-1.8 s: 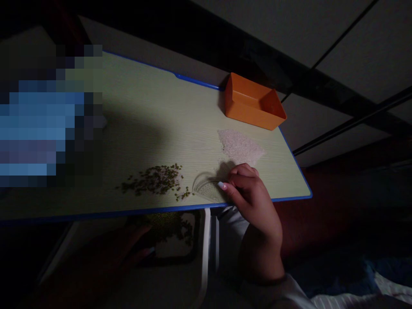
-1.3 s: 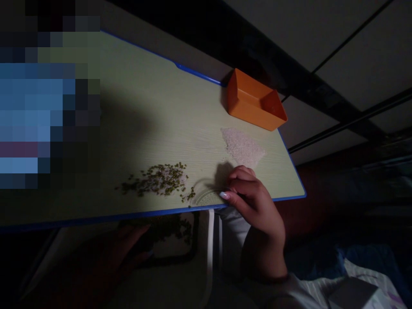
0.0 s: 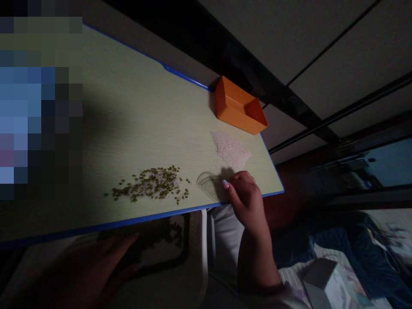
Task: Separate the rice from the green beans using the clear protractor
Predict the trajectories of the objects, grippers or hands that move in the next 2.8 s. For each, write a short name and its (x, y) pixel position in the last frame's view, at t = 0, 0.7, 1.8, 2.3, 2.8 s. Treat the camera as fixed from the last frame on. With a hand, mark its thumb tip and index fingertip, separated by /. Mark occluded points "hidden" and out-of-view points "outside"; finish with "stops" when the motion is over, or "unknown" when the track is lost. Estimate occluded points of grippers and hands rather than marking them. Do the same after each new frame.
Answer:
clear plastic protractor: (212, 185) (205, 184) (186, 174) (196, 186) (210, 191)
right hand: (225, 183)/(230, 198) (218, 181)/(223, 197) (195, 167)/(206, 179) (207, 179)/(217, 190) (221, 186)/(231, 198)

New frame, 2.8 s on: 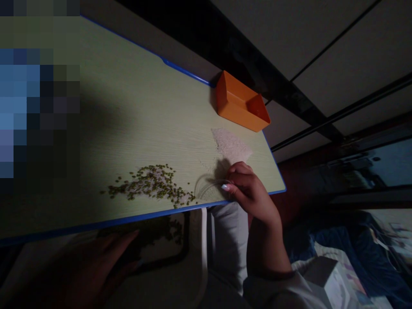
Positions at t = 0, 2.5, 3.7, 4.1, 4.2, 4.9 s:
right hand: (221, 184)/(231, 197) (218, 189)/(226, 203) (228, 187)/(234, 201) (228, 187)/(233, 203) (227, 189)/(234, 205) (227, 185)/(232, 200)

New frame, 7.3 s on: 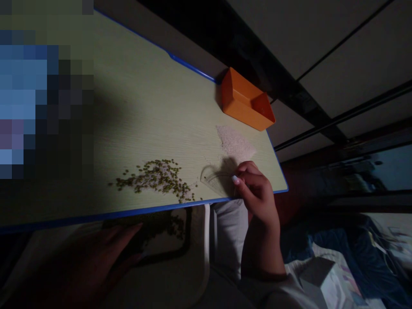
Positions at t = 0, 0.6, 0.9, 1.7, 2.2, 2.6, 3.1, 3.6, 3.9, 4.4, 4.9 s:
clear plastic protractor: (217, 179) (216, 177) (216, 181) (213, 183) (212, 182) (210, 181) (208, 186) (207, 188) (208, 188) (205, 188) (203, 188)
right hand: (232, 178)/(236, 194) (232, 177)/(235, 192) (231, 180)/(237, 196) (227, 182)/(237, 195) (226, 181)/(236, 195) (223, 180)/(233, 194) (223, 184)/(232, 198) (221, 186)/(230, 200) (221, 187)/(231, 201) (220, 186)/(229, 199) (217, 185)/(228, 198)

